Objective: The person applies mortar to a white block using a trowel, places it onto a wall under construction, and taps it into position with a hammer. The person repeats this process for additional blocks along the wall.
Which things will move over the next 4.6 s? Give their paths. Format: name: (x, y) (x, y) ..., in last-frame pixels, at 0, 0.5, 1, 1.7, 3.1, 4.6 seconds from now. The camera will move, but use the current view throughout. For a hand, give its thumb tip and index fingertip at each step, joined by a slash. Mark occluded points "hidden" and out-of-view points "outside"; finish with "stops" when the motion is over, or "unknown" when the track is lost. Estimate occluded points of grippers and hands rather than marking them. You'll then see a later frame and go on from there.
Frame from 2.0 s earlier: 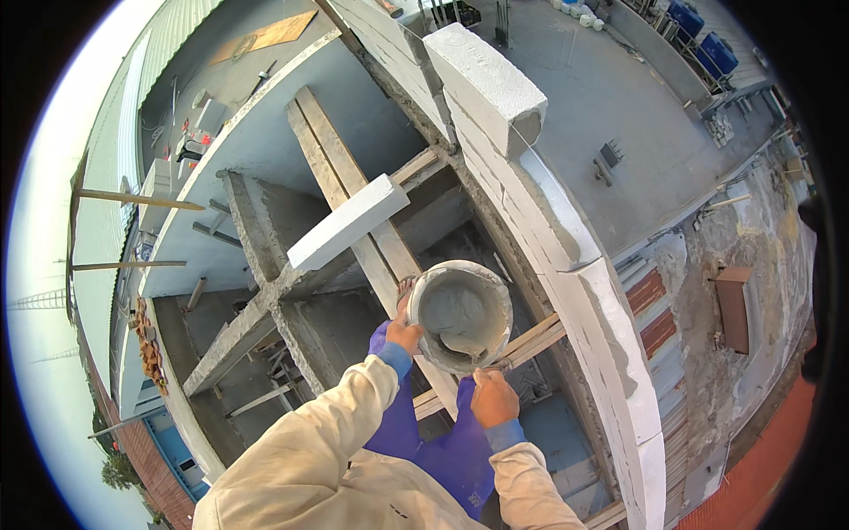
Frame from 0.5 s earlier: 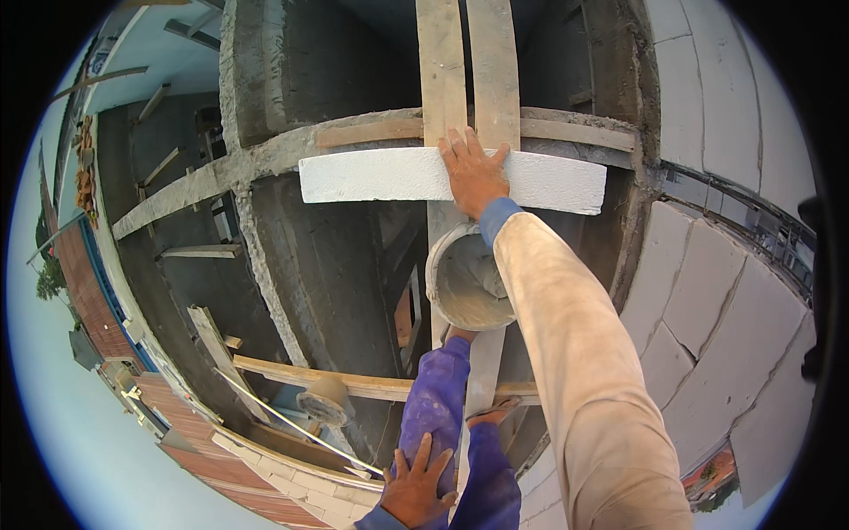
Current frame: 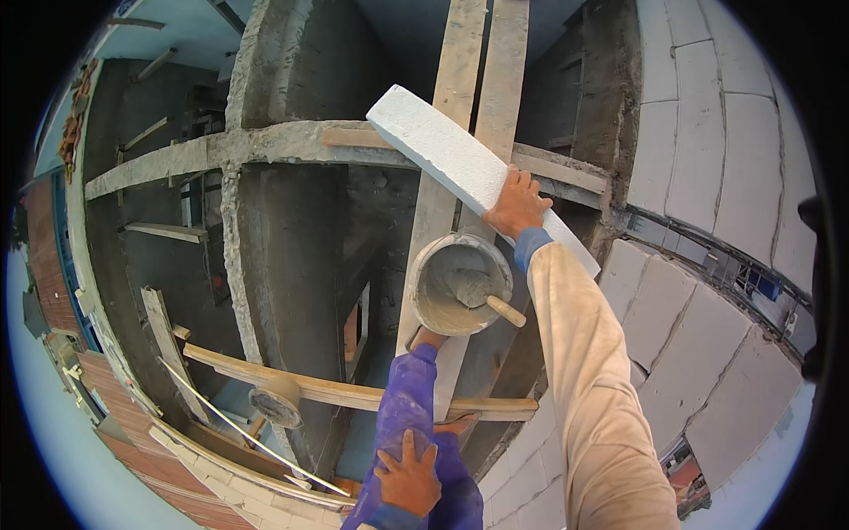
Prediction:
long white block: (480, 179) (597, 258) (590, 453) outside outside outside
left hand: (435, 480)/(432, 446) (412, 473)/(410, 438) (406, 447)/(408, 412) outside (667, 483)/(693, 484) (668, 462)/(696, 464)
right hand: (489, 219)/(514, 170) (552, 275)/(602, 256) (528, 450)/(573, 442) outside outside/(644, 524) (608, 520)/(646, 510)

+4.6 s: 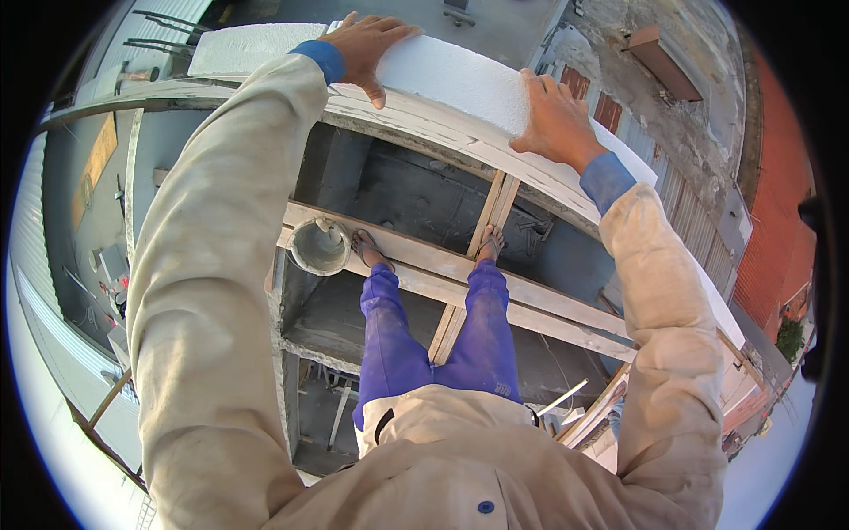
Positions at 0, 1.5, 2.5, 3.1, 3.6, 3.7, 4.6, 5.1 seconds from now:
long white block: (451, 82) (454, 93) (485, 125) (478, 127) (448, 86) (474, 114) stops
claw hammer with orange and black grip: (135, 77) (135, 77) (135, 77) (135, 77) (135, 77) (135, 77) (105, 82) (474, 177)
left hand: (380, 94)/(414, 25) (321, 55)/(338, 27) (287, 61)/(310, 31) (296, 63)/(319, 33) (356, 60)/(370, 31) (367, 52)/(379, 23) (308, 176)/(298, 157) (352, 53)/(365, 25)
right hand: (520, 141)/(528, 71) (569, 121)/(583, 85) (621, 203)/(643, 175) (622, 208)/(643, 178) (444, 52)/(446, 27) (271, 62)/(271, 44) (122, 68)/(138, 63) (441, 248)/(463, 252)

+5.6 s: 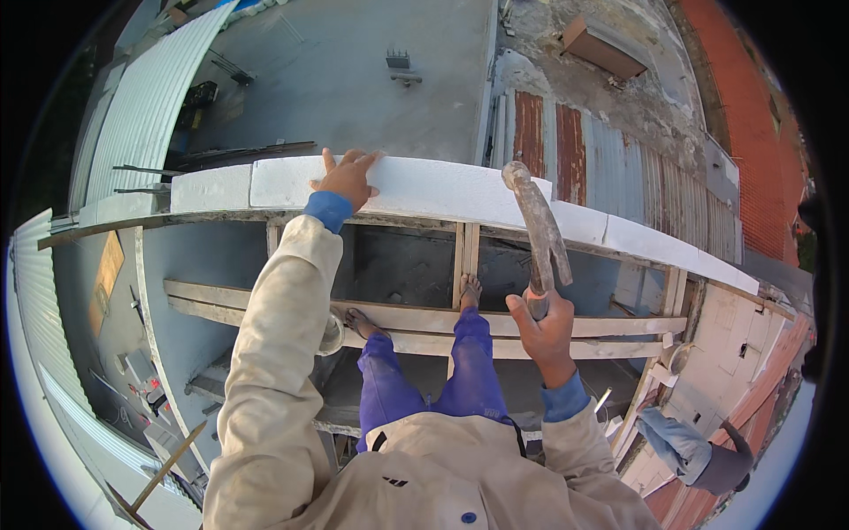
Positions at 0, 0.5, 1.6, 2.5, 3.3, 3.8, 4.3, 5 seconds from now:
claw hammer with orange and black grip: (537, 245) (497, 256) (516, 157) (481, 217) (412, 160) (389, 132) (570, 173) (565, 179)
left hand: (371, 190)/(376, 153) (355, 194)/(368, 159) (357, 201)/(364, 161) (342, 192)/(345, 155) (326, 187)/(322, 153) (357, 190)/(325, 151) (369, 195)/(361, 154) (380, 196)/(374, 158)
right hand: (507, 296)/(519, 300) (499, 293)/(509, 294) (546, 177)/(538, 154) (508, 249)/(507, 220) (435, 192)/(440, 167) (401, 127)/(412, 128) (578, 203)/(587, 185) (574, 222)/(583, 204)

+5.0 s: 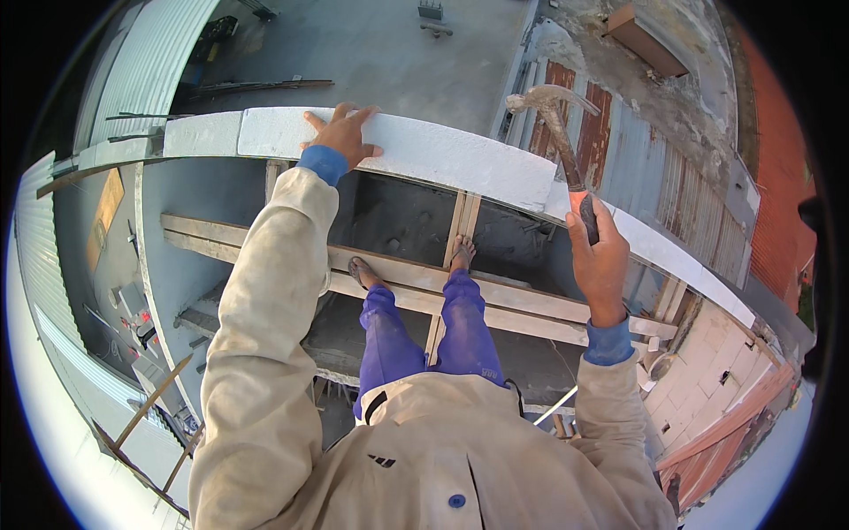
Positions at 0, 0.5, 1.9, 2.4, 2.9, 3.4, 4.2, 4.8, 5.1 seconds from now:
claw hammer with orange and black grip: (570, 166) (510, 210) (500, 218) (516, 228) (576, 256) (562, 253) (597, 197) (583, 182) (571, 150)
left hand: (373, 150)/(372, 111) (373, 151)/(373, 111) (406, 159)/(417, 116) (396, 156)/(412, 115) (416, 163)/(422, 121) (418, 163)/(425, 121) stops
right hand: (571, 214)/(586, 196) (524, 252)/(536, 226) (499, 261)/(513, 253) (510, 271)/(520, 261) (568, 284)/(559, 280) (556, 267)/(544, 276) (596, 225)/(587, 228) (597, 208)/(593, 201) (580, 161)/(578, 164)

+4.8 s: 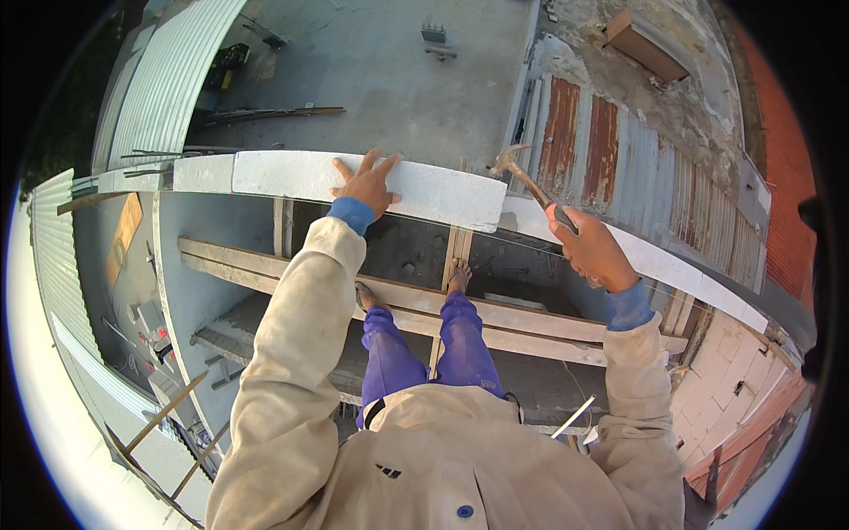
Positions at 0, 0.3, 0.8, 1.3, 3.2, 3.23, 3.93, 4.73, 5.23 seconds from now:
claw hammer with orange and black grip: (541, 197) (533, 166) (514, 171) (500, 242) (335, 107) (336, 106) (294, 130) (433, 206) (455, 211)
left hand: (390, 199)/(396, 159) (391, 198)/(396, 157) (394, 197)/(399, 158) (405, 193)/(407, 154) (344, 157)/(329, 181) (344, 157)/(330, 181) (349, 161)/(334, 182) (336, 165)/(323, 183) (325, 169)/(325, 183)
right hand: (554, 223)/(556, 216) (539, 177)/(544, 180) (526, 193)/(530, 180) (501, 280)/(513, 255) (323, 109)/(333, 108) (322, 110)/(332, 109) (301, 167)/(291, 135) (434, 241)/(444, 215) (463, 244)/(475, 225)

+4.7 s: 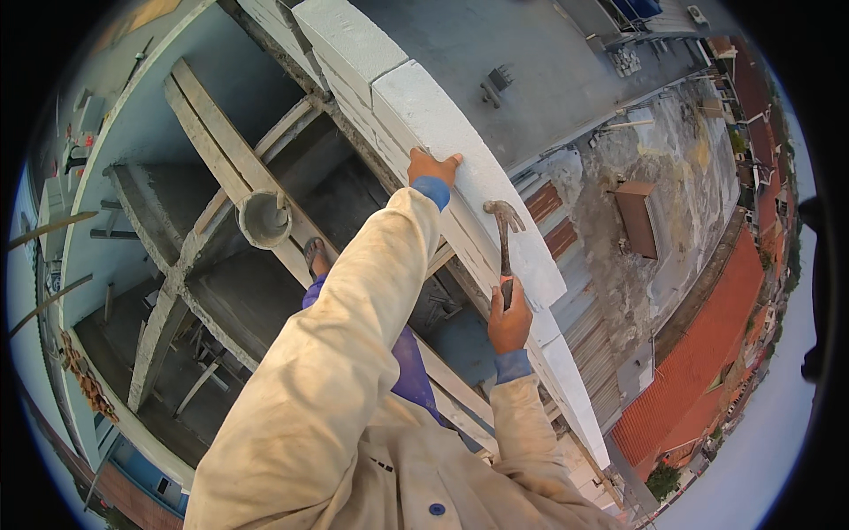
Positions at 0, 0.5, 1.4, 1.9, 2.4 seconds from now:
claw hammer with orange and black grip: (505, 258) (515, 274) (503, 243) stops
left hand: (459, 158)/(423, 153) (439, 147)/(415, 151) (419, 150)/(381, 119) (397, 322)/(402, 292) (331, 366)/(297, 345)
right hand: (497, 288)/(515, 274) (515, 306)/(528, 298) (423, 421)/(423, 420) (420, 403)/(418, 396) (424, 385)/(421, 382)

